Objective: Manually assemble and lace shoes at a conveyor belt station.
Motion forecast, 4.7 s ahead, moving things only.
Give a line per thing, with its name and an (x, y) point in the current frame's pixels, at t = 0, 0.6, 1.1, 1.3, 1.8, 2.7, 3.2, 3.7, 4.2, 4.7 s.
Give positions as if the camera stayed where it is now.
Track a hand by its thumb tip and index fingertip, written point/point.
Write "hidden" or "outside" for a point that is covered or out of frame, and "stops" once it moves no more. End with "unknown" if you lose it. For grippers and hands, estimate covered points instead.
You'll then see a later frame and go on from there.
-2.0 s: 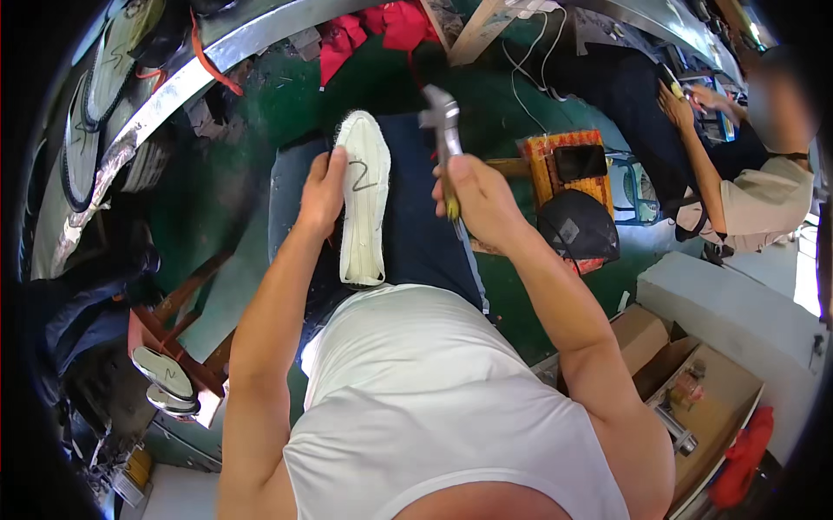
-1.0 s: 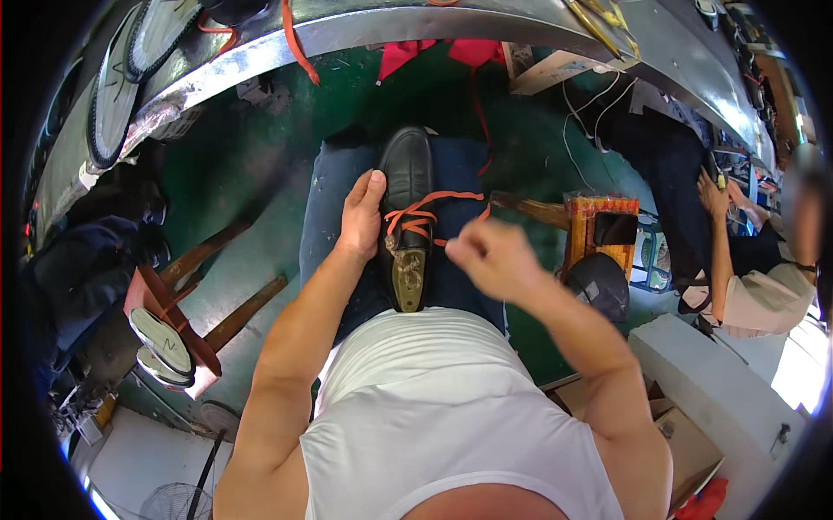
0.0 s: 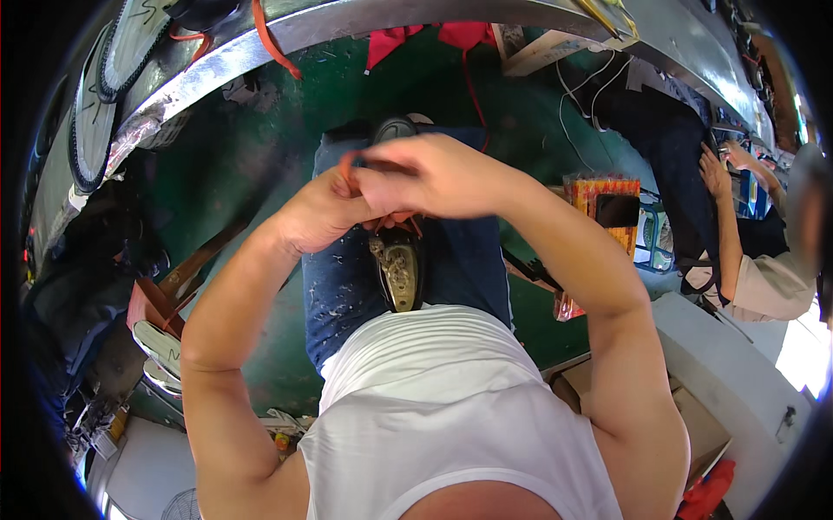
black shoe with orange laces: (398, 227) (397, 208) (399, 208) (401, 211) (402, 199) (407, 205) (623, 23) hidden hidden hidden
black shoe with orange laces and rope loop: hidden hidden hidden hidden hidden outside outside (392, 155) (404, 214) (398, 206)
left hand: (396, 207)/(403, 206) (375, 207)/(373, 194) (318, 205)/(333, 214) (307, 240)/(304, 257) (405, 213)/(419, 201) (344, 124)/(332, 60) outside (402, 253)/(350, 198) (371, 224)/(377, 235) (363, 211)/(367, 243)
right hand: (373, 192)/(376, 191) (422, 187)/(420, 193) (464, 149)/(448, 138) (502, 237)/(504, 239) (400, 202)/(412, 216) (391, 280)/(431, 202) (681, 76)/(625, 31) unknown

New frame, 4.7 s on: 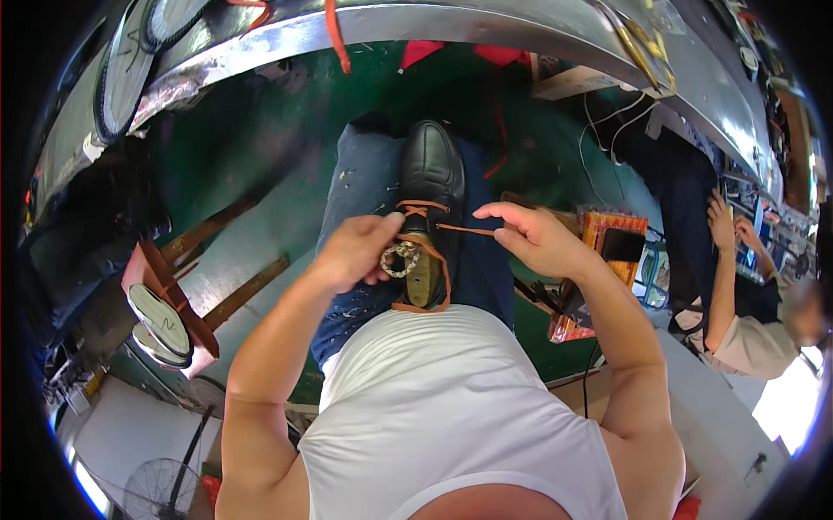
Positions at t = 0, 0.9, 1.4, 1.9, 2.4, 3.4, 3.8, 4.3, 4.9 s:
black shoe with orange laces and rope loop: (427, 214) (422, 198) (426, 208) (430, 212) (431, 234) (433, 198) (431, 206) (432, 196) (431, 191)
left hand: (389, 213)/(387, 245) (414, 240)/(408, 233) (382, 227)/(383, 224) (212, 190)/(215, 191) (459, 210)/(462, 213) (412, 200)/(408, 191) (377, 235)/(366, 261) (353, 193)/(369, 219) (411, 207)/(414, 198)
right hand: (496, 236)/(480, 205) (492, 182)/(468, 156) (514, 223)/(510, 221) (522, 254)/(527, 256) (412, 173)/(419, 166) (467, 181)/(461, 187) (506, 223)/(508, 222) (482, 161)/(480, 157) (425, 208)/(434, 225)

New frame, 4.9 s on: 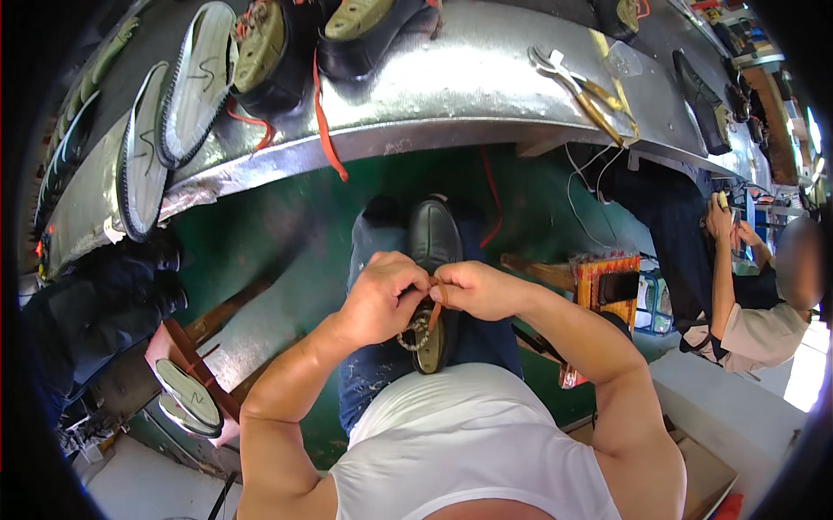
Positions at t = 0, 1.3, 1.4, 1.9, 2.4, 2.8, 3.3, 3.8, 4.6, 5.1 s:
black shoe with orange laces and rope loop: (432, 279) (431, 287) (431, 286) (435, 285) (433, 285) (434, 268) (589, 64) hidden hidden hidden
black shoe with orange laces: (364, 31) (364, 31) (364, 31) (364, 31) (364, 31) outside (393, 151) (430, 271) (448, 290) (437, 281)
left hand: (417, 292)/(419, 286) (392, 298)/(399, 285) (387, 298)/(385, 305) (405, 301)/(418, 298) (394, 286)/(395, 285) (390, 33)/(343, 2) (379, 242)/(380, 183) (447, 331)/(410, 283) (313, 294)/(295, 297) (377, 239)/(389, 247)
right hand: (429, 292)/(439, 304) (470, 265)/(489, 279) (477, 283)/(491, 283) (430, 315)/(436, 317) (469, 284)/(466, 280) (418, 330)/(459, 269) (645, 80)/(609, 59) outside (486, 282)/(482, 297) (410, 329)/(413, 319)

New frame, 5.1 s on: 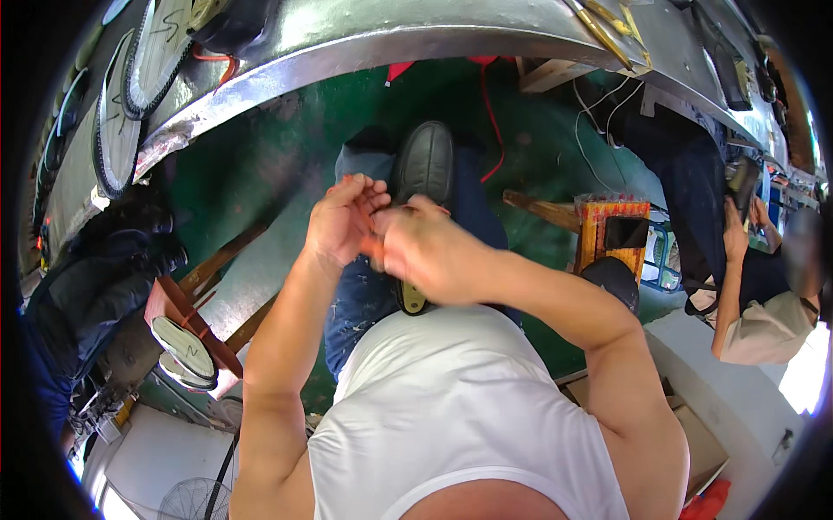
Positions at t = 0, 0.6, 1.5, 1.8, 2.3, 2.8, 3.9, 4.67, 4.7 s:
black shoe with orange laces: (422, 212) (417, 229) (423, 205) (421, 204) (423, 207) (426, 205) (428, 213) outside outside
left hand: (357, 169)/(370, 176) (444, 194)/(442, 207) (415, 214)/(430, 186) (410, 190)/(405, 174) (380, 201)/(390, 228) (391, 210)/(409, 207) (399, 247)/(391, 221) unknown
right hand: (390, 265)/(394, 254) (388, 115)/(384, 133) (460, 162)/(442, 157) (441, 158)/(441, 179) (496, 155)/(493, 144) (464, 136)/(461, 133) (460, 242)/(462, 217) outside outside

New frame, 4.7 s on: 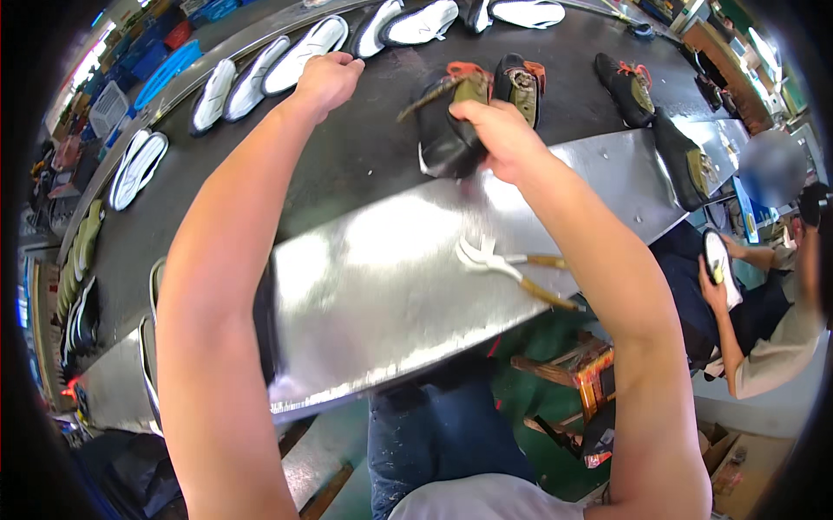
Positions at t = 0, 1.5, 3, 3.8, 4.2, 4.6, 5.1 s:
black shoe with orange laces: (452, 122) (561, 105) stops
black shoe with orange laces: (264, 318) (264, 318) (425, 496) (433, 497) (429, 487) (428, 477) (426, 474)
pair of white-soled shoe uppers: (402, 25) (115, 363) (138, 403) stops
left hand: (362, 63)/(350, 61) (122, 381)/(126, 394) (368, 454)/(381, 468) (350, 476)/(350, 466) (406, 470)/(418, 471) (417, 465)/(417, 459) (403, 461)/(402, 468)
right hand: (455, 107)/(455, 110) (442, 308)/(464, 246) (506, 438)/(511, 464) (478, 492)/(493, 505) (427, 471)/(427, 467) (433, 433)/(418, 436) (419, 462)/(406, 455)

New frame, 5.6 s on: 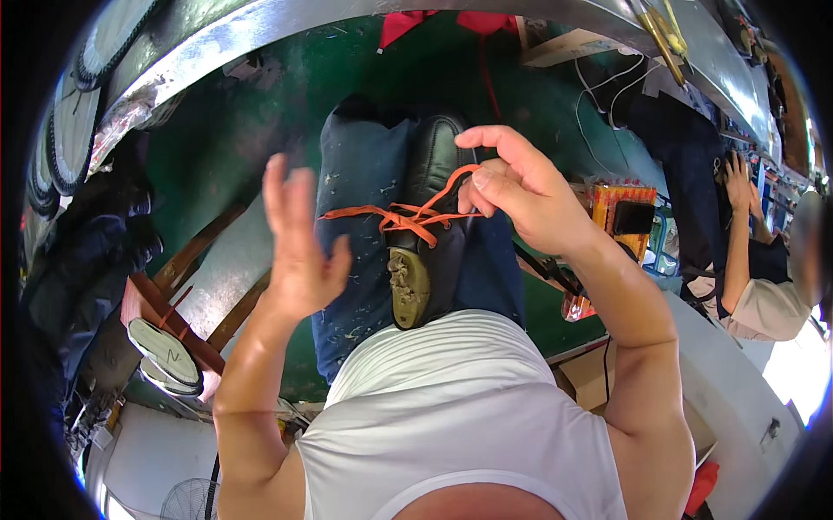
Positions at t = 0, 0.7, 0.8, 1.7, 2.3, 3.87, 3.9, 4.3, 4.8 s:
black shoe with orange laces: (426, 224) (433, 213) (433, 209) (512, 228) outside hidden hidden hidden hidden
yellow-handled hammer pliers: (660, 35) (660, 35) (660, 35) (660, 35) (660, 35) (513, 195) (515, 199) (521, 201) (499, 307)
white-soled shoe upper marked S: (115, 34) (115, 34) (115, 34) outside (429, 224) (456, 193) (456, 193) (455, 195) (409, 242)
green-handled scissors: hidden hidden hidden hidden hidden (270, 272) (272, 272) (269, 252) (269, 252)
left hand: (330, 222)/(317, 175) (389, 231)/(399, 227) (409, 229)/(423, 216) unknown
right hand: (478, 170)/(459, 152) (409, 254)/(412, 254) (404, 251)/(413, 256) (558, 263)/(521, 192) unknown

